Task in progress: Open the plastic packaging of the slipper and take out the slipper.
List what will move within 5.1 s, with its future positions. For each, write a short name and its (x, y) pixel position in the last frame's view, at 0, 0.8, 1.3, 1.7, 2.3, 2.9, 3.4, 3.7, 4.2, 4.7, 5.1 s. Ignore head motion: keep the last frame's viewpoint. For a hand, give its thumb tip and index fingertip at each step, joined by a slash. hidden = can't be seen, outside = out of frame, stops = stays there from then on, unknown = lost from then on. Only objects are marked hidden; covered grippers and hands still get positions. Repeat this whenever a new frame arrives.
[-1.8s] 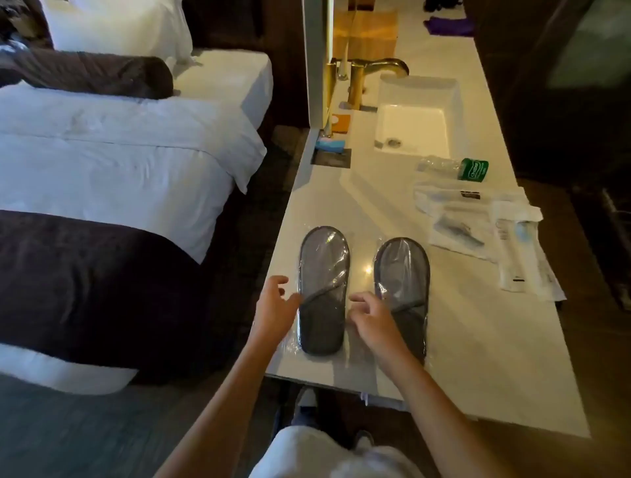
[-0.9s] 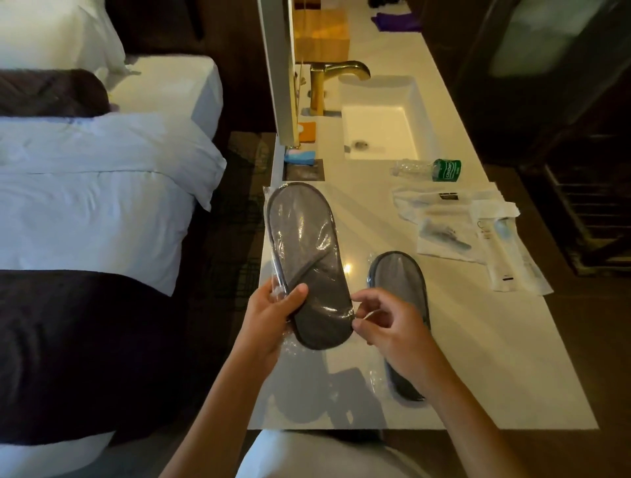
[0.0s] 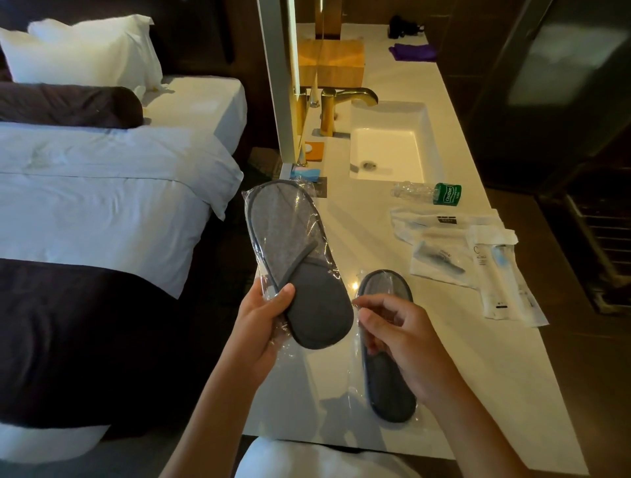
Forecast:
gray slipper with creased toe: hidden (292, 245) (302, 261) (302, 264) (271, 264) (280, 270) (280, 266) (304, 270) (319, 283) (327, 276) (328, 272)
gray slipper: (299, 264) (287, 247) hidden hidden hidden hidden hidden hidden hidden hidden hidden
clear plastic wrapper: (299, 265) (289, 245) (298, 261) (299, 264) (268, 262) (277, 268) (278, 264) (300, 268) (315, 281) (326, 274) (327, 271)
left hand: (292, 288)/(288, 267) (310, 274)/(318, 263) (296, 288)/(302, 271) (298, 293)/(298, 272) (280, 286)/(278, 272) (288, 288)/(280, 274) (288, 286)/(281, 270) (306, 287)/(300, 268) (282, 219)/(285, 226) (293, 219)/(291, 219) (290, 216)/(289, 214)
right hand: (360, 313)/(351, 303) (319, 309)/(327, 315) (367, 295)/(363, 274) (362, 314)/(357, 296) (359, 325)/(362, 325) (320, 349)/(314, 342) (329, 334)/(323, 340) (328, 330)/(330, 320) (339, 367)/(343, 368) (354, 347)/(361, 331) (351, 340)/(353, 321)

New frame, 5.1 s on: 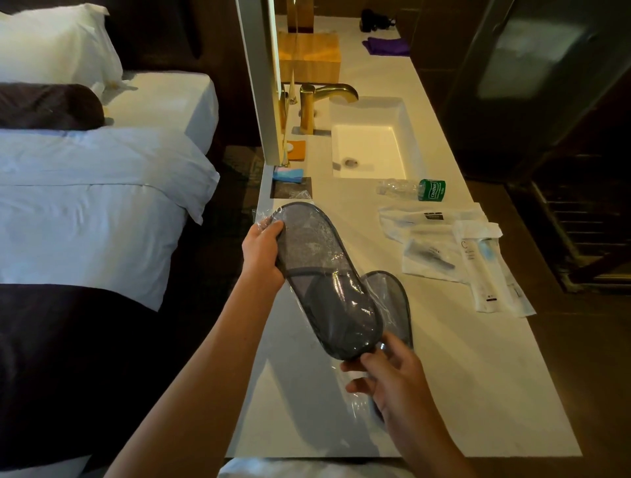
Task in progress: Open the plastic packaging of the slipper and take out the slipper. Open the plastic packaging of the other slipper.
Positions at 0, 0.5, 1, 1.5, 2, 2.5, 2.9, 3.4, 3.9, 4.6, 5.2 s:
gray slipper with creased toe: (325, 281) (335, 269) (346, 275) (327, 277) (330, 298) (310, 342) (271, 371) (273, 380) (307, 392) stops
stacked pair of gray slippers: (393, 315) (393, 315) (393, 315) (393, 315) (393, 315) (393, 315) (393, 315) (393, 315) (391, 348) (383, 295) (354, 261)
clear plastic wrapper: (323, 279) (331, 275) (325, 221) (325, 209) (316, 206) (322, 222) stops
clear plastic wrapper: (393, 315) (393, 315) (393, 315) (393, 315) (393, 315) (393, 315) (393, 315) (393, 315) (389, 350) (380, 296) (357, 265)
left hand: (280, 222)/(279, 220) (295, 218)/(298, 217) (303, 188)/(307, 201) (306, 215)/(305, 214) (297, 196)/(297, 192) (278, 226)/(276, 224) (270, 362)/(265, 346) (263, 357)/(242, 337) (368, 335)/(350, 314) (366, 303)/(364, 298) (336, 272)/(338, 265)
right hand: (356, 352)/(356, 331) (350, 319)/(358, 304) (347, 344)/(356, 319) (330, 319)/(332, 319) (336, 344)/(347, 336) (321, 403)/(324, 373) (292, 399)/(300, 373) (293, 387)/(307, 354) (426, 368)/(425, 354) (420, 341)/(418, 317) (418, 323)/(409, 329)

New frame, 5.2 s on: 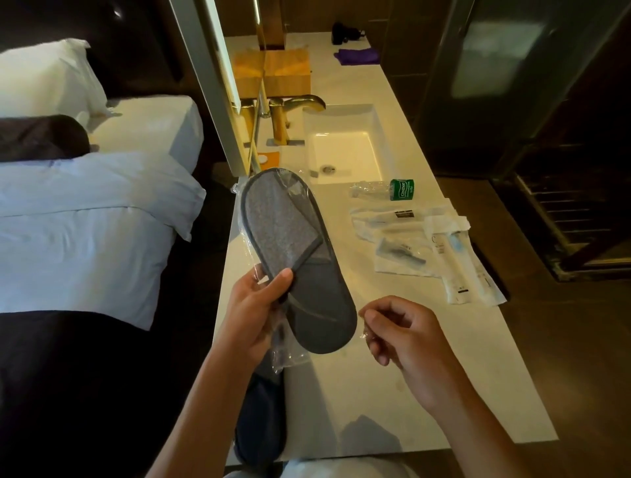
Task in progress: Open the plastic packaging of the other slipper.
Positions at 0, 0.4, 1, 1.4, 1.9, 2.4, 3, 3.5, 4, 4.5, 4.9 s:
stacked pair of gray slippers: (298, 260) (295, 258) (327, 265) (309, 262) (302, 258) (275, 253) (254, 250) (271, 259) (289, 258) (315, 290) (336, 314)
clear plastic wrapper: (297, 263) (294, 261) (323, 267) (309, 264) (304, 261) (284, 254) (255, 252) (270, 261) (287, 258) (290, 247) (306, 234)
left hand: (289, 272)/(293, 267) (287, 272)/(291, 262) (302, 257)/(319, 245) (292, 275)/(295, 267) (289, 277)/(284, 261) (267, 266)/(260, 260) (257, 262)/(245, 256) (266, 267)/(257, 263) (287, 278)/(280, 265) (276, 250)/(268, 246) (299, 245)/(292, 242)
right hand: (367, 315)/(358, 322) (358, 313)/(348, 317) (320, 300)/(321, 280) (350, 299)/(353, 266) (360, 308)/(355, 309) (373, 313)/(370, 318) (329, 345)/(316, 337) (321, 346)/(322, 348) (331, 310)/(324, 317) (351, 351)/(350, 352) (355, 343)/(350, 340)

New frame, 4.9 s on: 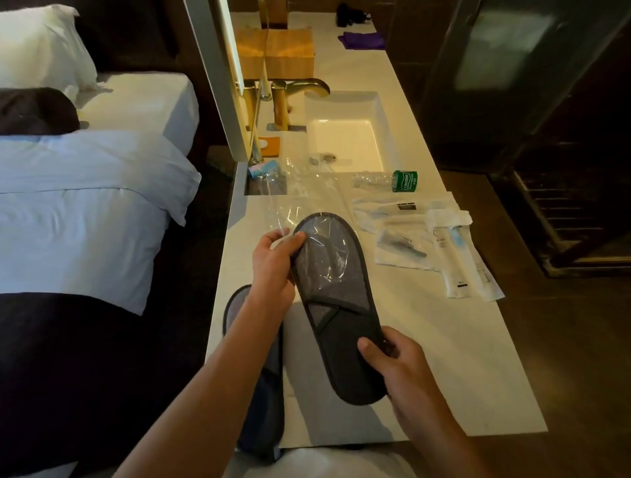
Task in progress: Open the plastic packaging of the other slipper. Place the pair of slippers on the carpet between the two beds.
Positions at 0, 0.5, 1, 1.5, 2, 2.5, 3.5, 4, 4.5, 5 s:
gray slipper with creased toe: (266, 379) (266, 379) (266, 379) (266, 379) (266, 379) (266, 379) (254, 384) (144, 474) outside outside
stacked pair of gray slippers: (340, 307) (337, 371) (324, 364) (324, 357) (324, 357) (324, 357) (324, 357) (324, 357) hidden hidden
clear plastic wrapper: (311, 225) (279, 208) (291, 242) (326, 243) (332, 219) (342, 216) (337, 228) (337, 228) hidden hidden
left hand: (304, 236)/(295, 232) (273, 214)/(264, 212) (276, 233)/(271, 233) (303, 251)/(304, 253) (272, 276)/(273, 275) (228, 310)/(229, 305) (217, 380)/(214, 367) outside outside outside
right hand: (359, 337)/(354, 334) (349, 405)/(349, 391) (339, 384)/(357, 401) (344, 278)/(344, 273) (356, 230)/(354, 225) (380, 240)/(380, 226) (265, 362)/(259, 365) (128, 453)/(134, 444) outside outside

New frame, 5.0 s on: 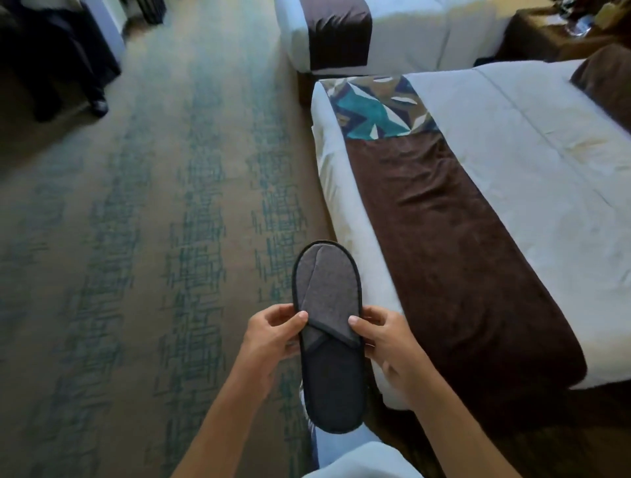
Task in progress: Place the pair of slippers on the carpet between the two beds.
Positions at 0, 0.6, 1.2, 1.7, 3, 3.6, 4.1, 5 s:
gray slipper with creased toe: (329, 336) (271, 137) (267, 40) outside outside outside (433, 75) (421, 113)
left hand: (307, 314)/(307, 311) (255, 125)/(254, 129) (257, 31)/(255, 33) outside outside outside/(444, 2) (436, 74)/(436, 75) (423, 112)/(425, 119)
right hand: (347, 317)/(343, 312) (280, 120)/(278, 125) (274, 29)/(274, 35) outside outside outside/(447, 4) (439, 76)/(438, 79) (424, 115)/(426, 119)

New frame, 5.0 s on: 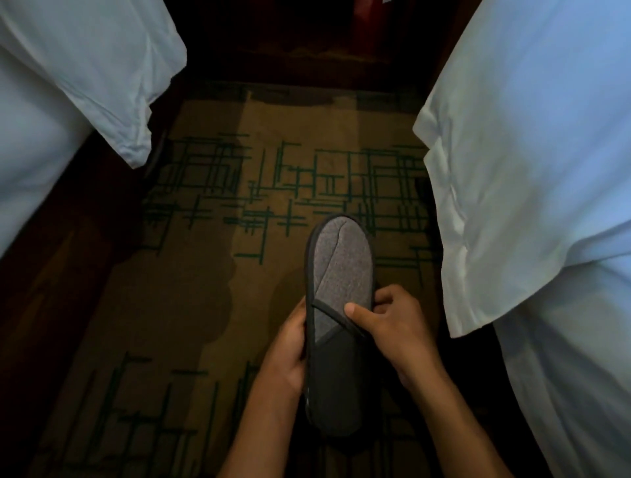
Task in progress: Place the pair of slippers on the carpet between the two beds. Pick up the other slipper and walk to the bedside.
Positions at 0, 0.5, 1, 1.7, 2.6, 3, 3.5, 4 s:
gray slipper with creased toe: (340, 323) (348, 328) (361, 303) (319, 270) (312, 274) (314, 273) (351, 192) (351, 192)
gray slipper: hidden (329, 328) (330, 337) (322, 339) (321, 332) (321, 331) (344, 313) (344, 313)
left hand: (324, 297)/(352, 301) (331, 306)/(345, 294) (312, 307)/(312, 297) (312, 354)/(321, 370) (328, 357)/(333, 362) (328, 358)/(334, 365) (225, 397)/(231, 389) unknown
right hand: (344, 305)/(368, 301) (341, 314)/(351, 308) (362, 286)/(362, 277) (324, 256)/(326, 243) (322, 258)/(320, 245) (326, 254)/(328, 244) (436, 455)/(422, 442) unknown

